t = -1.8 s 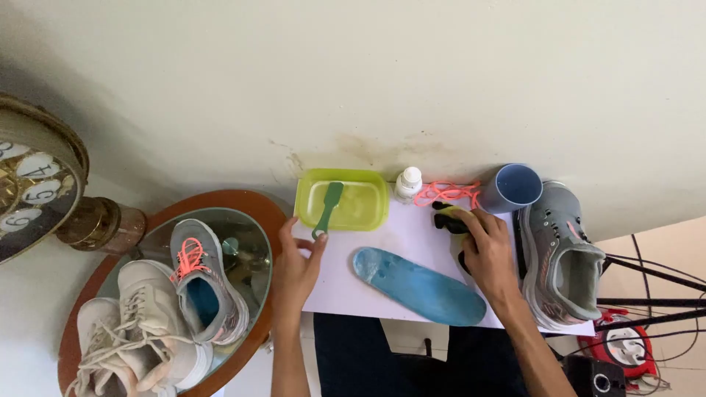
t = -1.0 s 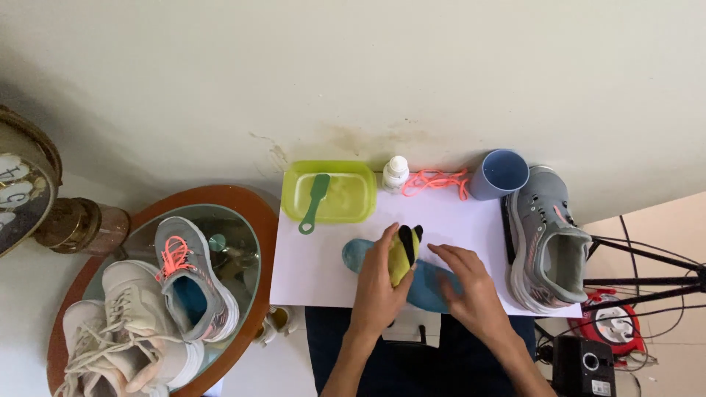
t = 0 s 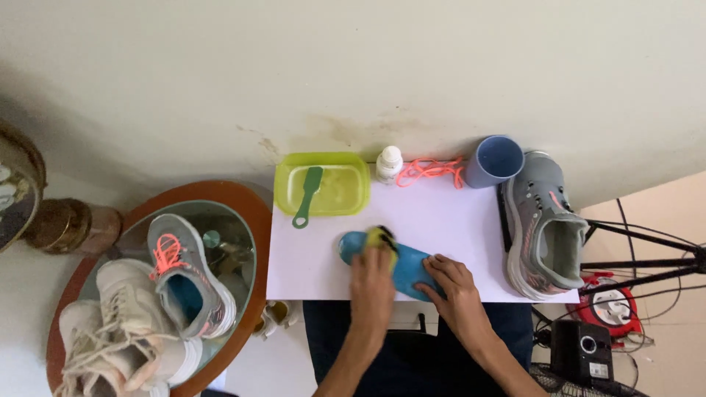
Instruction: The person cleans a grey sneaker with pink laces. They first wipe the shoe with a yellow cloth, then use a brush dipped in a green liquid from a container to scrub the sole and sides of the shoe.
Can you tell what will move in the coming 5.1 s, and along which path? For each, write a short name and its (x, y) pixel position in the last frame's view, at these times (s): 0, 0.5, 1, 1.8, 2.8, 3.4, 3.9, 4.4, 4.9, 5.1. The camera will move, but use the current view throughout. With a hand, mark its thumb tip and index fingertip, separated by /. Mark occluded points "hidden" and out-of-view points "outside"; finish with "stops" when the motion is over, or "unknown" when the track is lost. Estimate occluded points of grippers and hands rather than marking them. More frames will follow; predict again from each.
blue insole with white underside: (404, 267) (390, 267) (394, 262) (419, 273) (398, 267) (393, 263) (402, 269) (404, 264) (386, 266) (359, 280)
yellow cloth with black trim: (381, 243) (337, 245) (412, 275) (394, 263) (428, 269) (416, 271) (436, 280) (430, 236) (421, 213) (395, 212)
left hand: (380, 271)/(385, 248) (336, 263)/(339, 244) (414, 287)/(412, 278) (378, 252)/(382, 233) (365, 256)/(364, 252) (364, 255)/(365, 249) (367, 254)/(365, 249) (364, 259)/(363, 244) (323, 258)/(324, 248) (287, 272)/(289, 263)
right hand: (419, 289)/(424, 261) (419, 289)/(424, 262) (422, 289)/(424, 263) (381, 294)/(391, 243) (434, 274)/(425, 278) (411, 275)/(398, 277) (451, 287)/(436, 289) (446, 249)/(426, 238) (437, 229)/(421, 197) (408, 231)/(397, 205)

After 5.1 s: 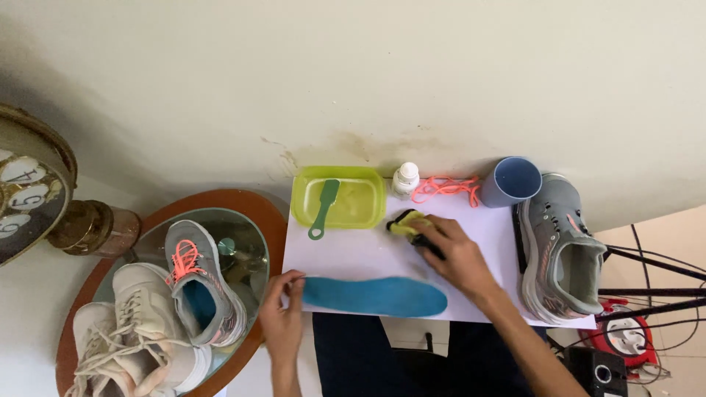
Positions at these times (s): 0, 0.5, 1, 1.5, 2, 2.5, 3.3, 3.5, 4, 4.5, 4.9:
blue insole with white underside: (373, 296) (377, 330) (391, 261) (405, 245) (405, 252) (407, 254) (411, 253) (397, 266) (402, 281) (401, 272) (434, 258)
yellow cloth with black trim: (413, 229) (351, 248) (403, 296) (486, 253) (480, 262) (493, 270) stops
left hand: (302, 284)/(304, 274) (298, 295)/(304, 291) (313, 280)/(312, 274) (350, 279)/(360, 275) (358, 273)/(347, 253) (351, 280)/(337, 252) (399, 288)/(393, 262) (426, 289)/(392, 230) (409, 247)/(399, 273) (437, 292)/(394, 227) (448, 273)/(434, 230)
right hand: (423, 249)/(413, 222) (368, 267)/(354, 249) (431, 305)/(404, 311) (471, 274)/(451, 254) (456, 271)/(443, 268) (438, 248)/(457, 206) (455, 225)/(437, 215) (425, 221)/(414, 242) (421, 228)/(425, 257) (430, 221)/(406, 234) (474, 234)/(452, 215)

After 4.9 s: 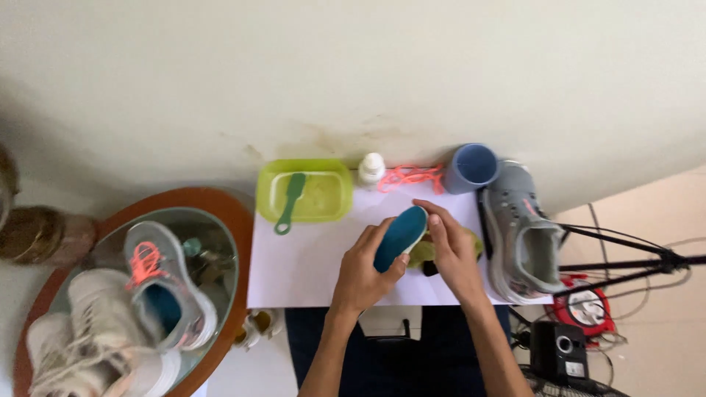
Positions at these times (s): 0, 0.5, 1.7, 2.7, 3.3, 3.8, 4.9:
blue insole with white underside: (397, 243) (429, 232) (296, 293) (373, 262) (375, 259) (377, 257) (359, 279)
grey sneaker without laces: (521, 232) (450, 214) (403, 238) (409, 235) (411, 234) (411, 234) (415, 240)
left hand: (410, 256)/(396, 216) (441, 252)/(417, 209) (370, 289)/(350, 252) (387, 290)/(362, 229) (382, 272)/(377, 214) (378, 280)/(361, 261) (357, 282)/(354, 261)
right hand: (433, 217)/(412, 200) (460, 228)/(458, 197) (391, 255)/(391, 218) (386, 243)/(395, 228) (391, 241)/(388, 232) (390, 236)/(389, 228) (378, 288)/(357, 264)

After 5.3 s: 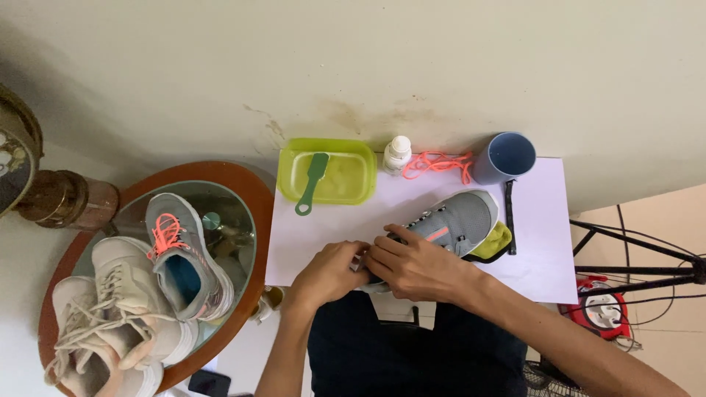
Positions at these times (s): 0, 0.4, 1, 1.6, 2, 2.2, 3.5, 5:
blue insole with white underside: hidden hidden hidden hidden hidden (384, 267) (409, 270) hidden
grey sneaker without laces: (430, 237) (430, 237) (428, 234) (429, 233) (430, 234) (434, 235) (438, 244) (412, 240)
left hand: (371, 275)/(366, 249) (361, 272)/(364, 249) (358, 261)/(364, 244) (359, 267)/(363, 240) (372, 264)/(368, 244) (372, 259)/(376, 239) (389, 252)/(396, 242) (397, 284)/(411, 272)
right hand: (388, 273)/(373, 261) (390, 274)/(386, 266) (391, 257)/(392, 257) (392, 255)/(396, 256) (391, 254)/(393, 255) (391, 245)/(376, 244) (442, 243)/(413, 235) (447, 209)/(413, 209)

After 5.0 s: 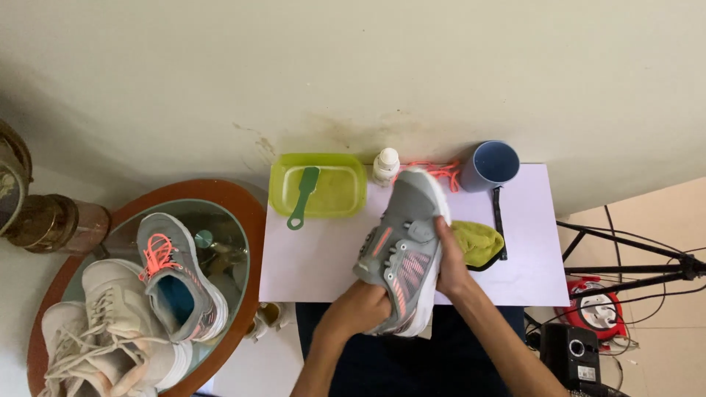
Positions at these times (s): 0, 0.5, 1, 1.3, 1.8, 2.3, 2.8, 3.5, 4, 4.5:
grey sneaker without laces: (405, 251) (395, 260) (395, 260) (409, 243) (418, 248) (417, 239) (412, 248) (423, 258) (420, 255) (385, 252)
left hand: (392, 296)/(406, 284) (389, 291)/(397, 290) (377, 291)/(379, 300) (375, 280)/(382, 258) (373, 270)/(377, 261) (376, 256)/(386, 230) (374, 260)/(387, 262) (383, 300)/(387, 267) (380, 281)/(347, 228) (334, 268)/(324, 237)
right hand: (438, 219)/(406, 220) (420, 212)/(401, 225) (426, 206)/(408, 218) (448, 234)/(418, 218) (502, 258)/(451, 197) (440, 277)/(435, 229) (428, 268)/(432, 230) (463, 249)/(428, 235) (446, 276)/(440, 237) (445, 267)/(444, 249)

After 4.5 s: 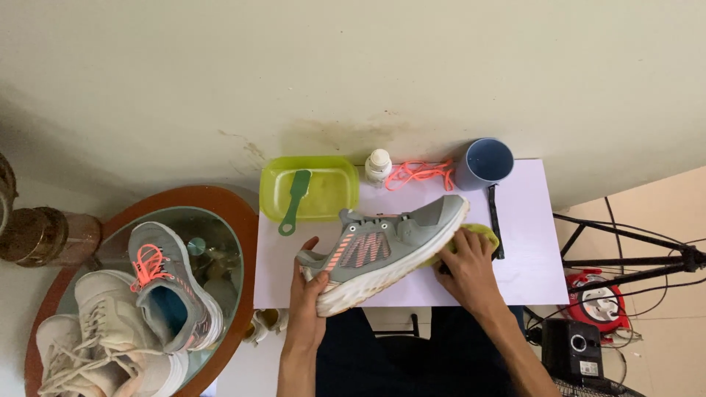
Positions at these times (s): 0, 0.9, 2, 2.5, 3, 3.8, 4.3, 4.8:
yellow cloth with black trim: (472, 239) (534, 251) stops
grey sneaker without laces: (381, 251) (416, 246) (410, 246) (411, 245) (420, 245) stops
green scrub brush: (296, 200) (296, 200) (298, 205) (301, 205) (301, 211) (594, 204) (539, 191) (535, 195)
left hand: (327, 272)/(317, 239) (379, 239)/(354, 215) (290, 232)/(281, 213) (290, 235)/(280, 216) (285, 240)/(276, 228) (498, 235)/(502, 228) (505, 226)/(505, 216) (494, 205)/(484, 210)
right hand: (441, 265)/(440, 248) (483, 269)/(457, 230) (479, 266)/(455, 238) (475, 264)/(458, 234) (494, 272)/(461, 222) (561, 215)/(544, 223) (531, 196)/(533, 199) (530, 200)/(530, 202)

